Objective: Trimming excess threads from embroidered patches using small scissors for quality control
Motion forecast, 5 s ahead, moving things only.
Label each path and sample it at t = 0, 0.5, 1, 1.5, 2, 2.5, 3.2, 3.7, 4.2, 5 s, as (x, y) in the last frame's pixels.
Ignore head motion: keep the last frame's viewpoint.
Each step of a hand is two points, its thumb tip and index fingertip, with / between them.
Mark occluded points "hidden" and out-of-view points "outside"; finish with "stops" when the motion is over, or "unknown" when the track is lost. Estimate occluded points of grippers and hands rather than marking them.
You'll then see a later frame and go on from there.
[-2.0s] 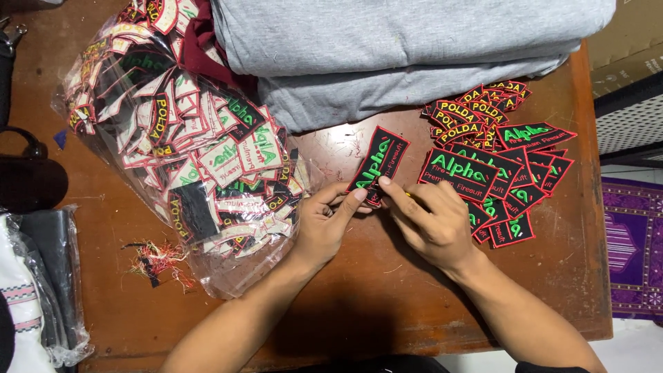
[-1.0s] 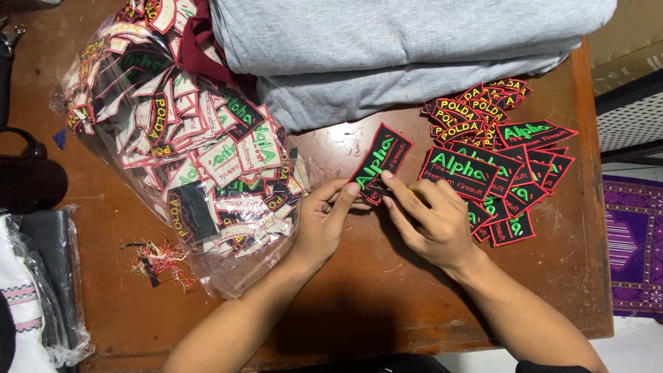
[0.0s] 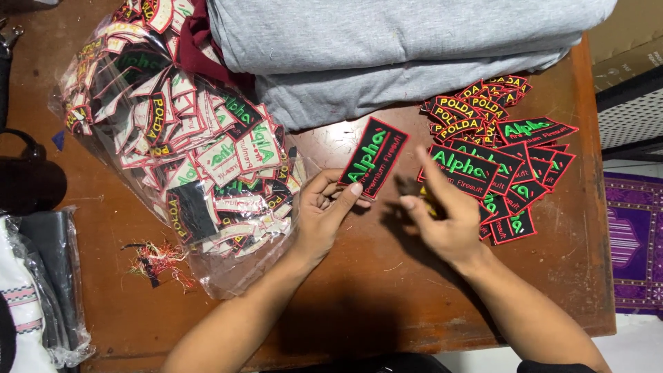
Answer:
black Alpha patch with red border: (373, 159) (374, 198) (370, 187) (342, 169) (342, 169) (345, 183) (346, 190) (344, 190) (341, 177) (342, 170)
small yellow thread snips: (423, 197) (425, 192) (425, 177) (397, 199) (397, 194) (397, 198) (396, 202) (401, 197) (406, 190) (398, 194)
left hand: (358, 186)/(358, 173) (369, 196)/(372, 189) (376, 201)/(368, 184) (358, 187)/(354, 167) (359, 189)/(353, 171) (367, 197)/(364, 187) (375, 198)/(376, 192) (374, 199)/(379, 197) (361, 191)/(359, 200) (356, 186)/(366, 190)
right hand: (407, 198)/(420, 158) (394, 192)/(401, 202) (423, 176)/(409, 158) (384, 204)/(381, 182) (386, 201)/(381, 178) (387, 203)/(384, 179) (390, 204)/(381, 188) (395, 199)/(387, 179) (392, 200)/(387, 174) (390, 195)/(387, 176)

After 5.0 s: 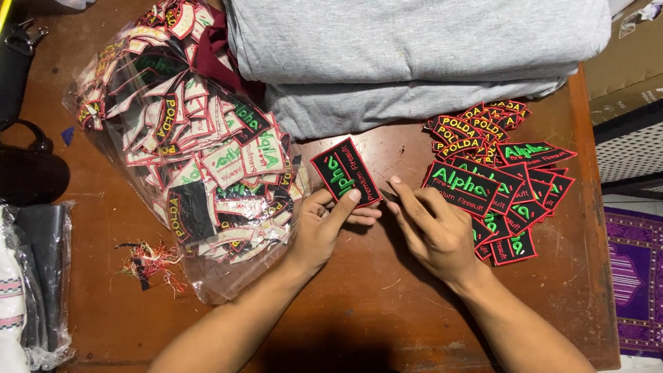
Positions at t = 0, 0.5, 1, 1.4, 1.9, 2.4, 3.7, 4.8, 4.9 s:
small yellow thread snips: (401, 202) (397, 203) (402, 195) (394, 207) (397, 207) (392, 214) (418, 197) (407, 235) (421, 214)
right hand: (393, 203)/(390, 183) (389, 207)/(385, 188) (395, 203)/(383, 185) (396, 204)/(379, 195) (391, 211)/(386, 185) (388, 212)/(382, 205) (419, 197)/(403, 188) (380, 233)/(378, 219) (408, 221)/(409, 185)

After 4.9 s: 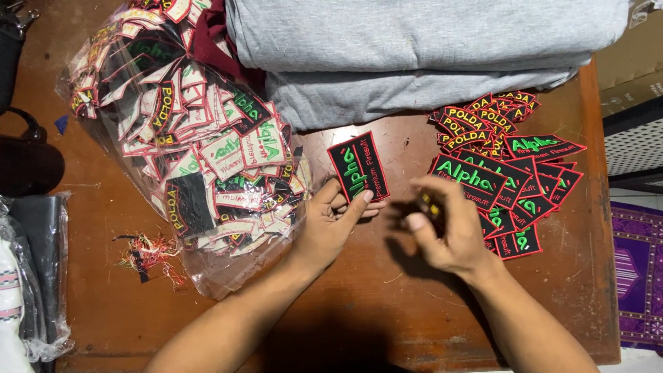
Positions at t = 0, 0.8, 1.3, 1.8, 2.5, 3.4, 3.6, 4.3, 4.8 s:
small yellow thread snips: (428, 209) (409, 188) (405, 191) (405, 191) (409, 190) (409, 189) (408, 189) (416, 186) (414, 188)
right hand: (414, 216)/(415, 179) (402, 198)/(396, 180) (405, 198)/(391, 187) (402, 196)/(390, 189) (407, 193)/(399, 183) (411, 188)/(388, 187) (412, 187)/(389, 186) (414, 185)/(397, 182) (412, 188)/(391, 187)

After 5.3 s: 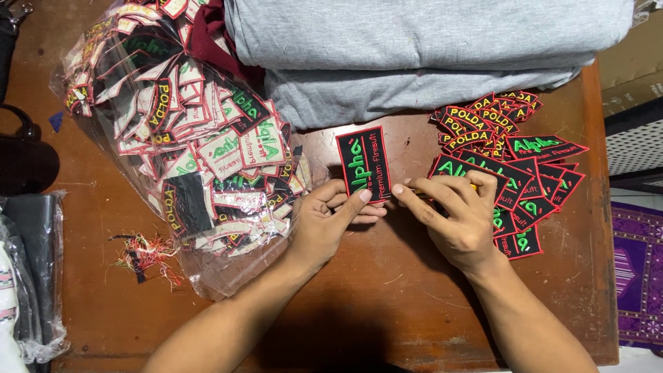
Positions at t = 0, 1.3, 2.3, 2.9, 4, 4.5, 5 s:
black Alpha patch with red border: (364, 167) (394, 200) (400, 180) (400, 180) (389, 188) stops
small yellow thread snips: (416, 192) (442, 192) (448, 184) (449, 183) (413, 196) (415, 195) (409, 197)
left hand: (369, 194)/(372, 190) (388, 219)/(388, 217) (369, 203)/(373, 204) (371, 208)/(378, 208) (371, 200)/(374, 207) stops
right hand: (413, 192)/(391, 191) (409, 197)/(419, 196) (420, 187)/(425, 188) (421, 186)/(428, 192) (405, 198)/(394, 190) (401, 203)/(399, 190) (398, 208)/(391, 195)

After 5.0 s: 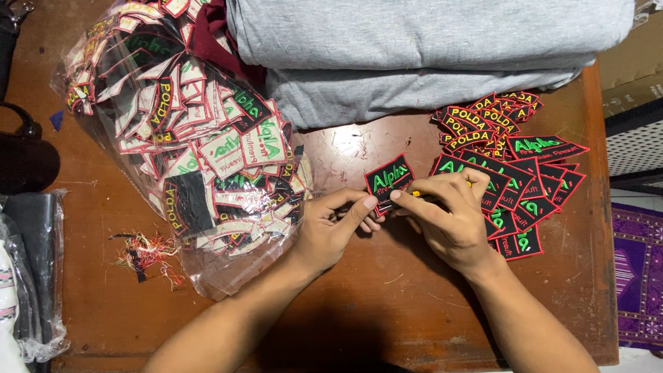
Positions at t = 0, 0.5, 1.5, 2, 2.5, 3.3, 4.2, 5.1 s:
black Alpha patch with red border: (392, 184) (393, 184) (393, 183) (394, 176) (402, 186) (401, 180) (391, 187) (422, 170)
small yellow thread snips: (411, 197) (411, 197) (412, 197) (447, 180) (450, 181) (449, 179) (440, 183) (476, 174)
left hand: (372, 199)/(379, 207) (373, 200)/(379, 207) (374, 199)/(379, 206) (364, 192)/(370, 202) (360, 191)/(372, 199) (361, 208)/(375, 195) (362, 213)/(379, 199) (371, 197)/(382, 192)
right hand: (400, 207)/(393, 194) (406, 201)/(393, 197) (405, 203)/(392, 200) (463, 190)/(447, 164) (428, 183)/(430, 187) (424, 182)/(426, 188) (418, 186)/(422, 193) (451, 168)/(451, 176)

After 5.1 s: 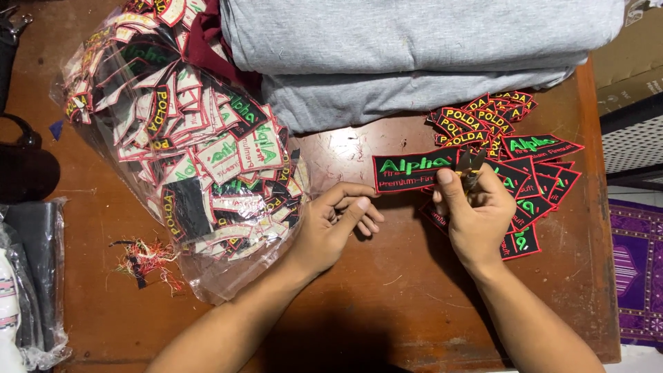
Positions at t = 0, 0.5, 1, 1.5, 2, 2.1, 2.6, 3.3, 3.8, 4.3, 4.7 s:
black Alpha patch with red border: (416, 171) (379, 190) (368, 181) (363, 184) (363, 183) (363, 185) (365, 183) (362, 192) (361, 186) stops
small yellow thread snips: (469, 174) (439, 185) (404, 195) (405, 202) (404, 203) (404, 204) (404, 204) (404, 210) (402, 207) (398, 210) (395, 211)
left hand: (365, 199)/(376, 194) (368, 199)/(375, 197) (356, 193)/(363, 183) (359, 193)/(361, 184) (362, 195)/(364, 185) (360, 194)/(363, 184) (362, 195)/(369, 191) (377, 201)/(383, 208) (366, 197)/(373, 189) stops
right hand: (444, 168)/(445, 177) (412, 186)/(410, 181) (393, 202)/(390, 178) (387, 208)/(378, 188) (387, 208)/(376, 189) (388, 208)/(375, 190) (390, 209)/(381, 189) (395, 218)/(381, 195) (394, 210)/(383, 194) (386, 212)/(378, 198) (385, 213)/(375, 200)

